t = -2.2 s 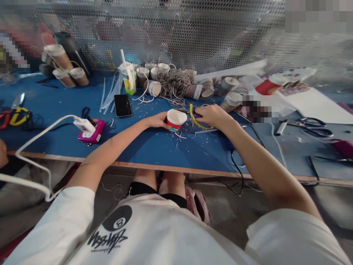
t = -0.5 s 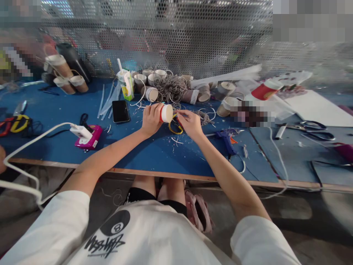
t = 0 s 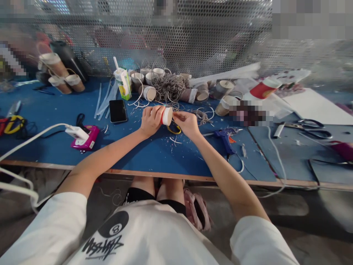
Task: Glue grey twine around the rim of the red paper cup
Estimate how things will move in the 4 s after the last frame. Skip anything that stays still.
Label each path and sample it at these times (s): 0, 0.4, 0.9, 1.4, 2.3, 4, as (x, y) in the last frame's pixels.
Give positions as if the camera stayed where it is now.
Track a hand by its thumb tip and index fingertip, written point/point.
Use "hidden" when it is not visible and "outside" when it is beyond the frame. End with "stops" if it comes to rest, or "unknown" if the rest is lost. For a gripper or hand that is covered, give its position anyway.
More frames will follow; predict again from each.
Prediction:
red paper cup: (166, 116) (165, 114) (153, 107) (156, 108) (156, 108) (135, 93)
scissors with yellow and red handles: (175, 127) (175, 127) (175, 127) (175, 122) (182, 114) (187, 114)
left hand: (164, 117)/(163, 106) (165, 119)/(162, 105) (161, 109)/(151, 101) (156, 106)/(160, 105) (159, 109)/(158, 104) (145, 97)/(133, 91)
right hand: (172, 117)/(169, 114) (177, 115)/(175, 111) (182, 110)/(185, 120) (175, 127)/(179, 118) (177, 114)/(185, 111) (186, 114)/(189, 109)

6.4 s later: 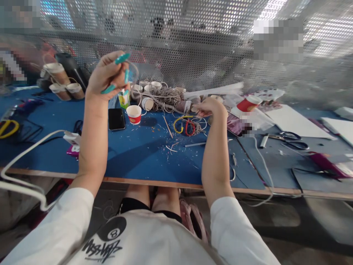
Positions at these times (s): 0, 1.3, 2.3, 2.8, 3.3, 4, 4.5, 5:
loose length of grey twine: (134, 76) (150, 140) (163, 126) (164, 122) (164, 128) (161, 131) (158, 144) (158, 140)
left hand: (123, 57)/(122, 71) (138, 94)/(140, 86) (173, 107)/(177, 98) (168, 99)/(165, 100) (160, 129)/(157, 121) (178, 116)/(164, 113) (155, 128)/(153, 129) (166, 83)/(170, 97)
right hand: (189, 107)/(195, 109) (190, 99)/(200, 80) (173, 98)/(175, 103) (185, 87)/(184, 101) (170, 105)/(176, 112) (171, 81)/(156, 96) (193, 70)/(196, 68) (168, 100)/(169, 95)

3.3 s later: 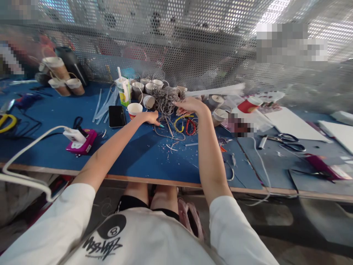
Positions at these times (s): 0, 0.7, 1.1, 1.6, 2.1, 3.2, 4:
loose length of grey twine: (164, 127) (163, 130) (160, 143) (160, 139) (160, 137) (153, 137) (151, 139)
left hand: (160, 127)/(157, 120) (182, 115)/(167, 111) (157, 127)/(154, 128) (168, 81)/(172, 95) (165, 77)/(168, 88) (144, 63)/(129, 94) (169, 99)/(162, 107)
right hand: (171, 104)/(177, 110) (173, 79)/(158, 94) (196, 69)/(199, 66) (171, 98)/(172, 93) unknown

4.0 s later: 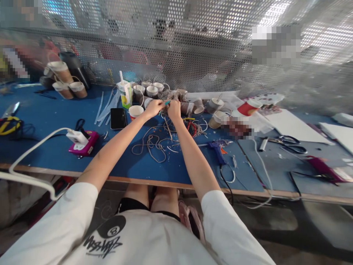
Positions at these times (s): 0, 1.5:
left hand: (170, 102)/(162, 109) (168, 112)/(161, 116)
right hand: (167, 104)/(161, 104) (175, 111)/(172, 100)

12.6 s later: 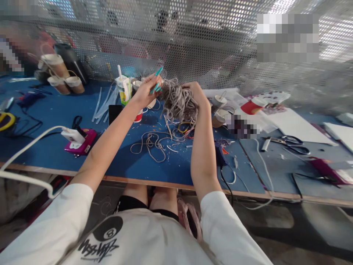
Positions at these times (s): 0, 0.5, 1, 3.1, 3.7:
tangled bundle of grey twine: (179, 102) (170, 89) (168, 81) (178, 103) (183, 101)

